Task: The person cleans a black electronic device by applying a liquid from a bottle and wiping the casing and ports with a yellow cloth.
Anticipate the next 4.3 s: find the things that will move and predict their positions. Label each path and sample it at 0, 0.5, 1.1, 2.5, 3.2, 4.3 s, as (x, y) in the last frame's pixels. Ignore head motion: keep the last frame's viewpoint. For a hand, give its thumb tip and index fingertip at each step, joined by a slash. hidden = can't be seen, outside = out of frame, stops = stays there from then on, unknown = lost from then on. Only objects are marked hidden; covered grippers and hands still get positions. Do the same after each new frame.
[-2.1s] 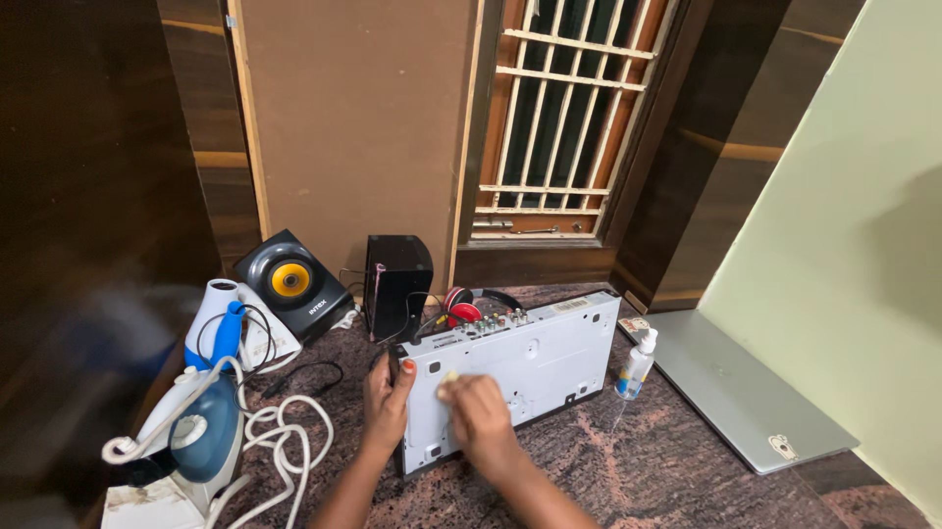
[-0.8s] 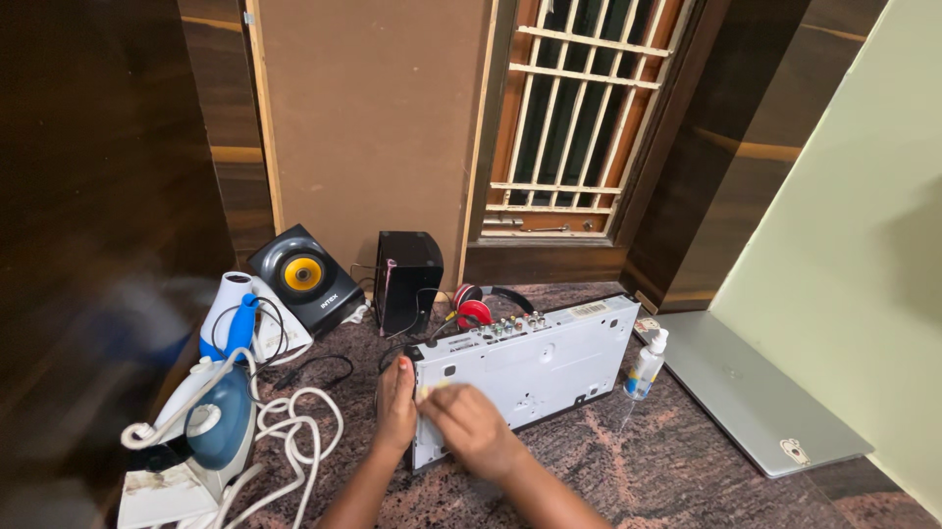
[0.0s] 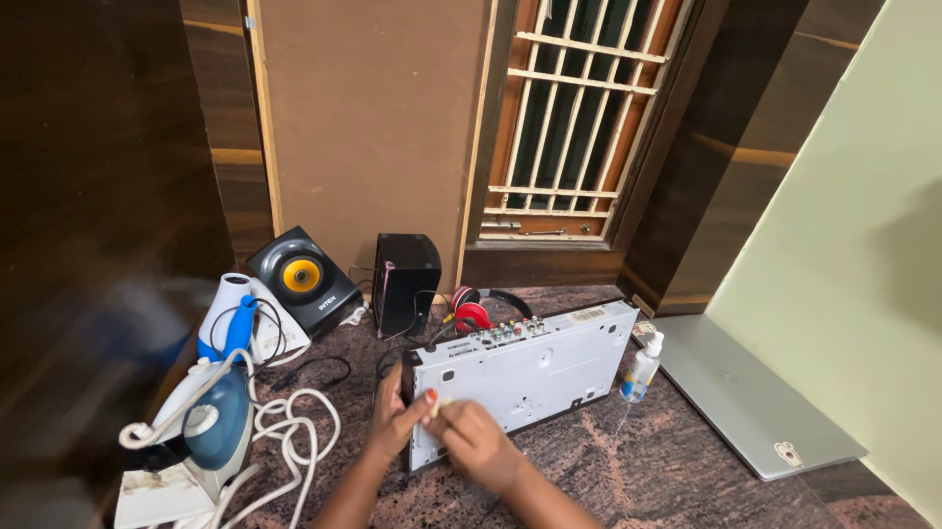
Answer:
black and silver DVD player: (520, 381) (513, 375) (499, 375) (506, 373) stops
small yellow cloth: (440, 406) (519, 366) (525, 352) (435, 409) (486, 329) (424, 383)
left hand: (434, 397)/(428, 359) (439, 396)/(436, 377) (431, 388)/(426, 374) (410, 382)/(427, 380) (425, 389)/(430, 378) (402, 389)/(423, 383)
right hand: (432, 431)/(429, 418) (518, 376)/(517, 372) (527, 362)/(524, 361) (444, 417)/(432, 419) (490, 345)/(484, 340) (429, 415)/(421, 388)

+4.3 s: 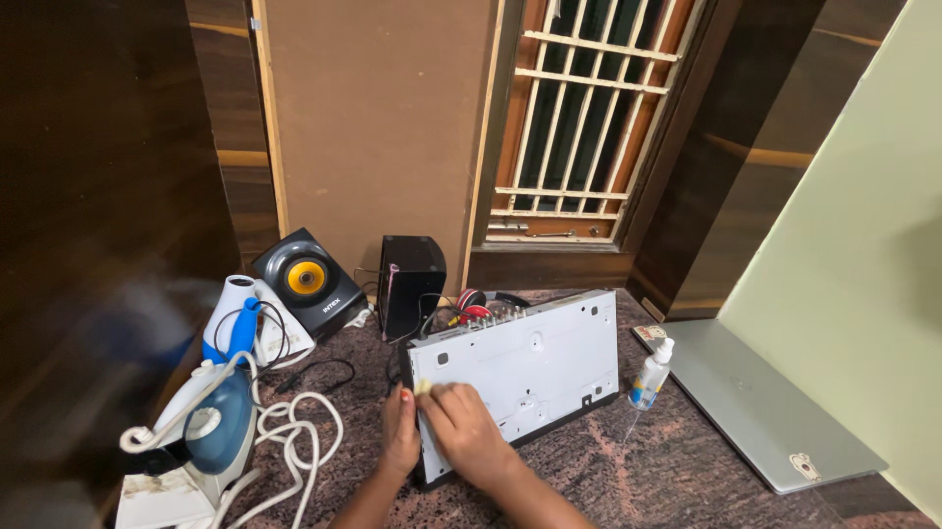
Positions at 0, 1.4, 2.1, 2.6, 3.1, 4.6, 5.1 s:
black and silver DVD player: (514, 382) (511, 384) (503, 380) (498, 376) stops
small yellow cloth: (424, 388) (527, 357) (587, 355) (575, 358) (563, 362) (423, 454) (435, 391)
left hand: (403, 392)/(426, 387) (432, 398)/(432, 382) (428, 394)/(426, 378) (426, 390)/(423, 379) (423, 387)/(419, 375) (404, 380)/(416, 383) (410, 387)/(424, 381)
right hand: (430, 421)/(421, 393) (529, 372)/(521, 372) (590, 363)/(586, 360) (578, 366)/(576, 362) (567, 372)/(567, 368) (446, 458)/(428, 460) (452, 408)/(439, 401)

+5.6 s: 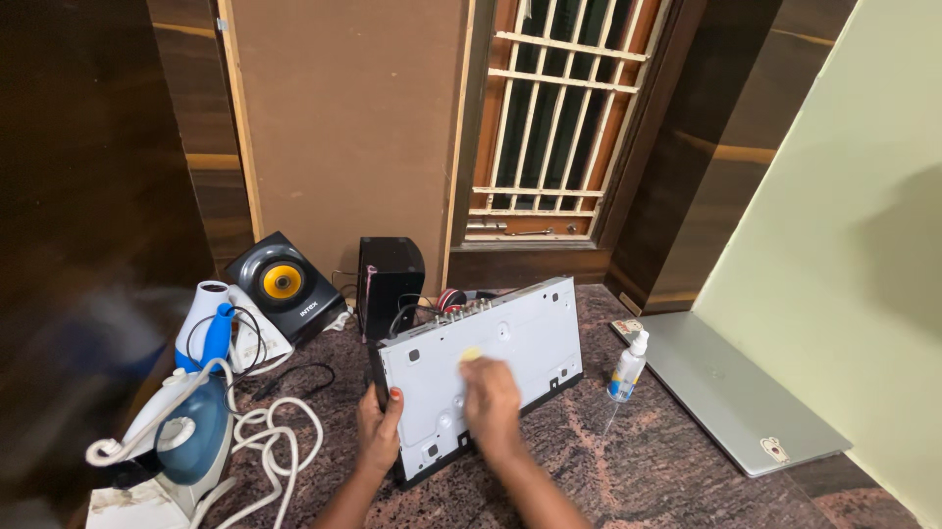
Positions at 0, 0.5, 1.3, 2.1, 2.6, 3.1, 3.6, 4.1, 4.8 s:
small yellow cloth: (469, 357) (522, 339) (470, 360) (445, 365) (521, 331) (519, 318) (525, 322) (545, 314) (513, 315)
left hand: (397, 389)/(406, 382) (398, 388)/(405, 379) (399, 389)/(406, 381) (401, 398)/(408, 385) (381, 393)/(388, 383) (353, 369)/(341, 326) (533, 363)/(494, 306) (506, 368)/(467, 335) (501, 363)/(464, 329)
right hand: (469, 367)/(458, 366) (522, 350)/(518, 346) (469, 380)/(459, 378) (458, 383)/(444, 378) (531, 325)/(525, 318) (530, 309)/(534, 316) (537, 313)/(538, 319) (547, 322)/(552, 321) (535, 342)/(516, 327)

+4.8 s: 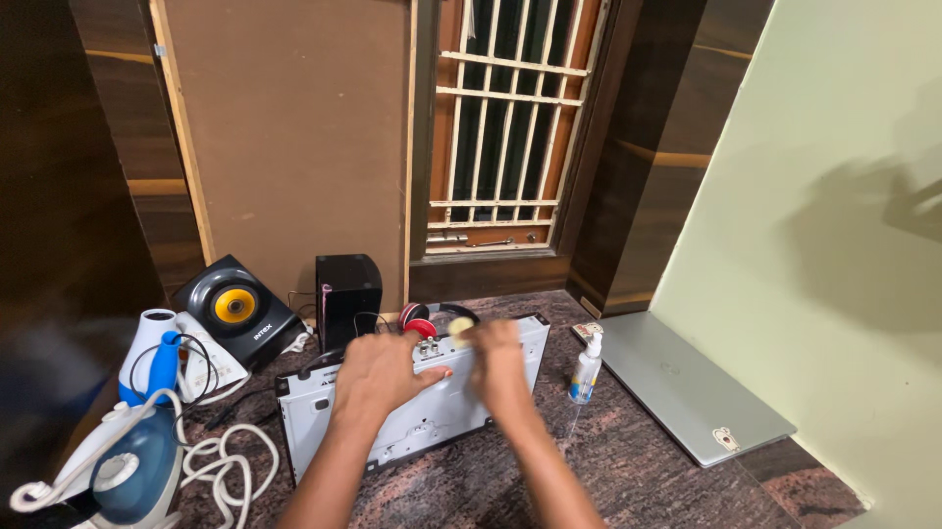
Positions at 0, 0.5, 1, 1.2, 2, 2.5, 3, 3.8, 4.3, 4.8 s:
small yellow cloth: (461, 328) (488, 320) (509, 317) (556, 332) (549, 380) (543, 410) (544, 394) (535, 425) (535, 420) (538, 409)
left hand: (448, 376)/(412, 345) (448, 376)/(412, 346) (446, 378)/(414, 343) (438, 377)/(409, 340) (543, 360)/(527, 325) (542, 361)/(528, 321) (538, 363)/(525, 327) stops
right hand: (483, 353)/(463, 339) (514, 344)/(493, 325) (530, 343)/(513, 323) (567, 341)/(559, 329) (554, 348)/(547, 342) (541, 380)/(532, 378) (546, 362)/(536, 361) (534, 386)/(524, 383) (533, 386)/(524, 388) (536, 375)/(529, 372)

